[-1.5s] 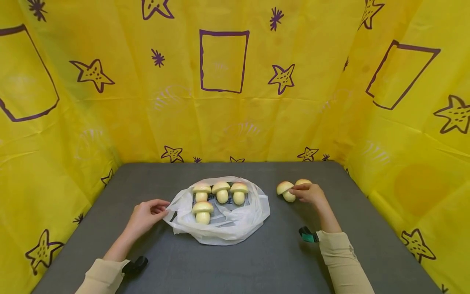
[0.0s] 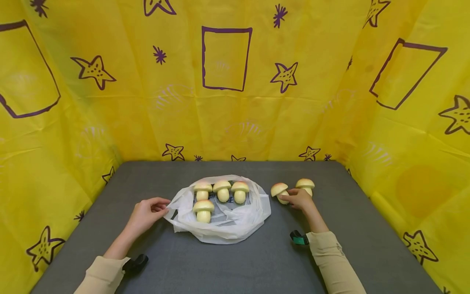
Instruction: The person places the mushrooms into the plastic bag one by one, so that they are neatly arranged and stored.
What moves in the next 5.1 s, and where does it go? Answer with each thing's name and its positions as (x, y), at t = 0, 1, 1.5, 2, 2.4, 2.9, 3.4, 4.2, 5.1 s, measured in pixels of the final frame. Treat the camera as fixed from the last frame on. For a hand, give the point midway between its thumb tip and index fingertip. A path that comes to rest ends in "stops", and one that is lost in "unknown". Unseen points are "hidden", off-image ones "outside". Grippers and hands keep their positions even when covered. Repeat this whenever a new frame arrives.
pale yellow toy mushroom: (281, 193) (281, 192) (282, 192) (282, 191) (283, 190) (281, 188) (279, 186) (271, 185) (259, 188)
right hand: (282, 196) (284, 197) (283, 197) (284, 195) (283, 194) (281, 193) (279, 191) (271, 192) (259, 194)

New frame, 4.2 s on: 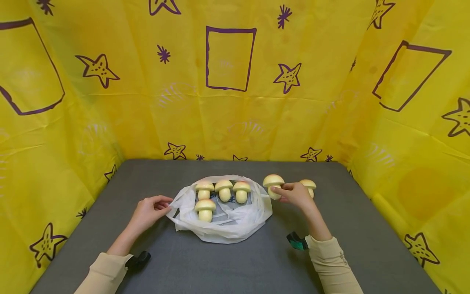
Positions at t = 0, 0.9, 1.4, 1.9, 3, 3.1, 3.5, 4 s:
pale yellow toy mushroom: (274, 185) (261, 188) (253, 188) (247, 188) (230, 203) (230, 205) (227, 209) (226, 211)
right hand: (272, 192) (261, 194) (252, 194) (245, 194) (230, 212) (229, 213) (227, 218) (226, 220)

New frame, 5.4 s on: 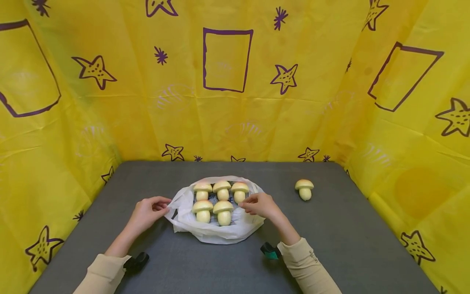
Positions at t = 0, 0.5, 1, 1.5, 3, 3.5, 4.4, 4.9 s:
pale yellow toy mushroom: (304, 189) (304, 189) (304, 189) (304, 189) (303, 188) (303, 190) (298, 190) (291, 188)
right hand: (239, 207) (263, 193) (284, 187) (302, 187) (305, 194) (306, 195) (300, 196) (292, 194)

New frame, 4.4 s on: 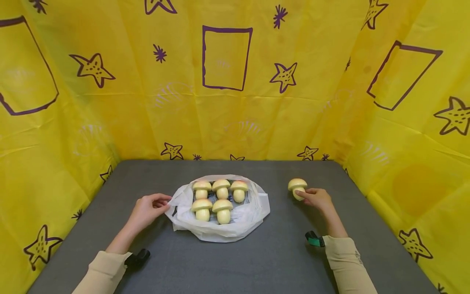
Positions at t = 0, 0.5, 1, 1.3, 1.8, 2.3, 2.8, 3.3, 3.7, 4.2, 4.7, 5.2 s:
pale yellow toy mushroom: (297, 189) (291, 187) (286, 186) (283, 186) (277, 188) (269, 190) (263, 190) (258, 192) (253, 194) (248, 195) (245, 201) (244, 207)
right hand: (299, 194) (292, 193) (287, 192) (284, 192) (278, 194) (270, 196) (264, 197) (258, 199) (253, 200) (248, 202) (245, 211) (243, 216)

